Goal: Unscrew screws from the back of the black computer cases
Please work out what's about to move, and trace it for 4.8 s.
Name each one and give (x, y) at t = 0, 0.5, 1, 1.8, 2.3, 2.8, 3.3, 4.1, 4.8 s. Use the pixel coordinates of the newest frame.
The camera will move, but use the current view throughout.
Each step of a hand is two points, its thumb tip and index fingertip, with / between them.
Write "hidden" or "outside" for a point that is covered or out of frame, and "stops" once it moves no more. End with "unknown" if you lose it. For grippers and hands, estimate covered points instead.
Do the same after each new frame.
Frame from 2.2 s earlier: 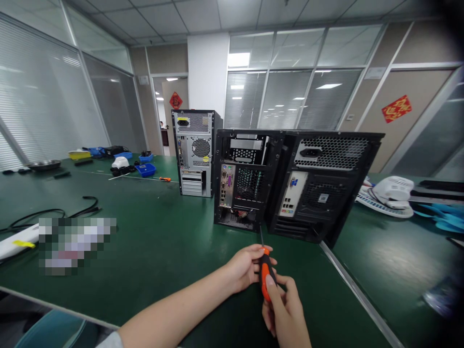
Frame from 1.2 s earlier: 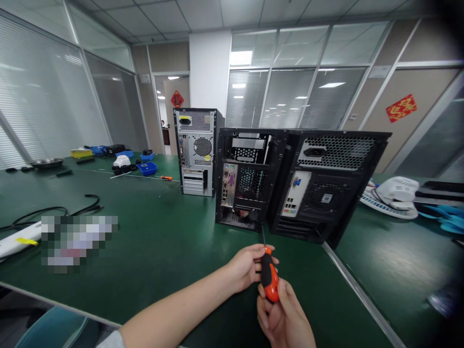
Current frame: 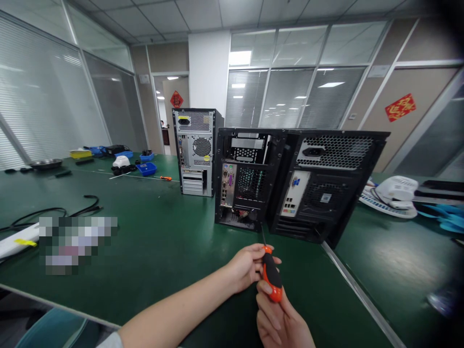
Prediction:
right hand: (276, 285)/(268, 286) (277, 286)/(271, 277) (261, 283)/(268, 262) (259, 278)/(269, 280) (259, 276)/(271, 282) (262, 275)/(271, 284) (265, 273)/(269, 282) (271, 267)/(264, 286) (280, 269)/(265, 284)

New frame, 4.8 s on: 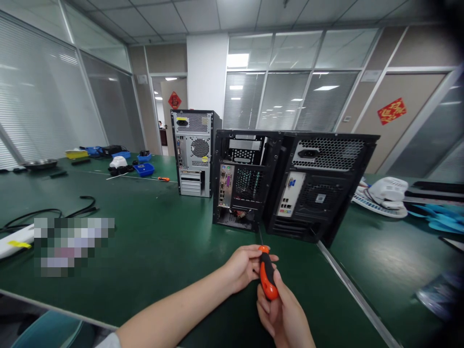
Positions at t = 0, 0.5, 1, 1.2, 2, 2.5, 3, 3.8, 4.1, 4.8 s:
right hand: (275, 267)/(260, 281) (276, 270)/(265, 290) (275, 272)/(266, 291) (274, 273)/(264, 285) (273, 273)/(262, 279) (271, 272)/(259, 273) (270, 273)/(261, 279) (268, 272)/(257, 270) (267, 273)/(257, 269) (268, 274)/(261, 275)

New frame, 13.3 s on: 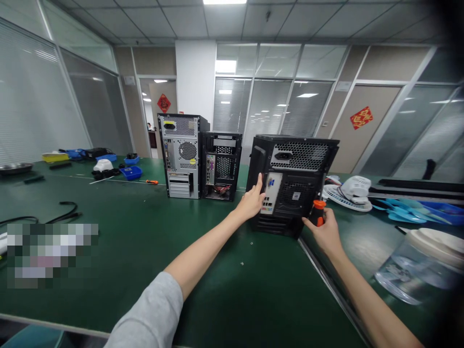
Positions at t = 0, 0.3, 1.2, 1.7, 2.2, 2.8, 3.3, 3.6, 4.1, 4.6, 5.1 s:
orange and black screwdriver: (318, 208) (319, 209) (306, 212) (310, 213) (322, 216) (302, 220) (281, 224) (280, 225) (275, 227) stops
large black computer case: (290, 188) (290, 187) (282, 190) (282, 190) (279, 187) stops
small silver screw: (252, 244) (252, 244) (252, 244) (252, 244) hidden hidden (239, 192) (238, 194) (238, 197) stops
left hand: (264, 195)/(260, 174) (265, 194)/(260, 174) (250, 194)/(248, 173) (251, 198)/(244, 177) (256, 249)/(257, 240) (250, 232)/(248, 230) (237, 193)/(237, 193) (235, 194)/(234, 194) (236, 197)/(235, 195) stops
right hand: (301, 217)/(315, 215) (303, 218)/(317, 216) (294, 221)/(305, 218) (297, 222)/(307, 221) (304, 223)/(311, 213) (291, 224)/(300, 223) (278, 231)/(286, 226) (279, 234)/(284, 227) (278, 235)/(281, 226) (276, 235)/(279, 227) (276, 236)/(277, 228)

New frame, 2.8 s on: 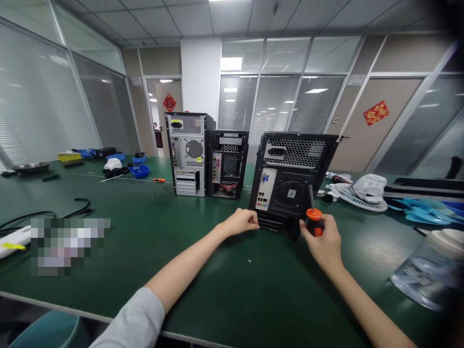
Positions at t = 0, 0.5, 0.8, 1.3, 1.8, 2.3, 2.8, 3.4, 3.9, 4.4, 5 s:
orange and black screwdriver: (314, 217) (291, 220) (290, 222) (285, 224) (284, 224) (283, 224) (283, 220) (297, 214) (299, 212) (296, 210) (301, 207)
small silver screw: hidden (248, 189) (248, 190) (248, 193) (247, 194) (248, 194) (252, 190) (267, 176) (268, 176) (267, 174) (275, 166)
left hand: (258, 228)/(257, 227) (247, 189)/(246, 189) (245, 190)/(243, 190) (246, 192)/(244, 191) (246, 193)/(244, 191) (248, 194)/(246, 191) (249, 188)/(249, 181) (259, 170)/(268, 133) (262, 165)/(272, 131) (263, 165)/(274, 133) (264, 161)/(272, 132)
right hand: (301, 221)/(312, 220) (289, 228)/(296, 223) (290, 230)/(295, 224) (288, 231)/(291, 223) (287, 232)/(289, 223) (286, 232)/(287, 225) (286, 229)/(285, 223) (299, 223)/(297, 220) (301, 220)/(298, 216) (298, 218)/(297, 215) (302, 216)/(303, 210)

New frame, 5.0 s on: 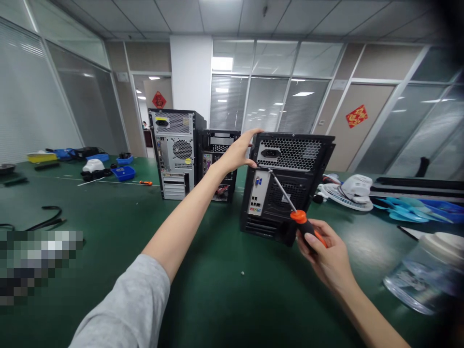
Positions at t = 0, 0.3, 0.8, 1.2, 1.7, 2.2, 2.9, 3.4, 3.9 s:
orange and black screwdriver: (301, 220) (310, 212) (319, 193) (289, 189) (279, 185) (276, 185) (277, 182) (266, 178) (263, 172)
small silver screw: (270, 171) (264, 168) (256, 163) (255, 162) (255, 161) (254, 160) (254, 159) hidden hidden
right hand: (303, 232)/(303, 223) (319, 227)/(316, 215) (321, 208)/(352, 192) (285, 206)/(312, 196) (277, 202)/(283, 203) (276, 201)/(280, 205) (275, 199)/(280, 200) (264, 186)/(259, 186) (260, 184)/(256, 175)

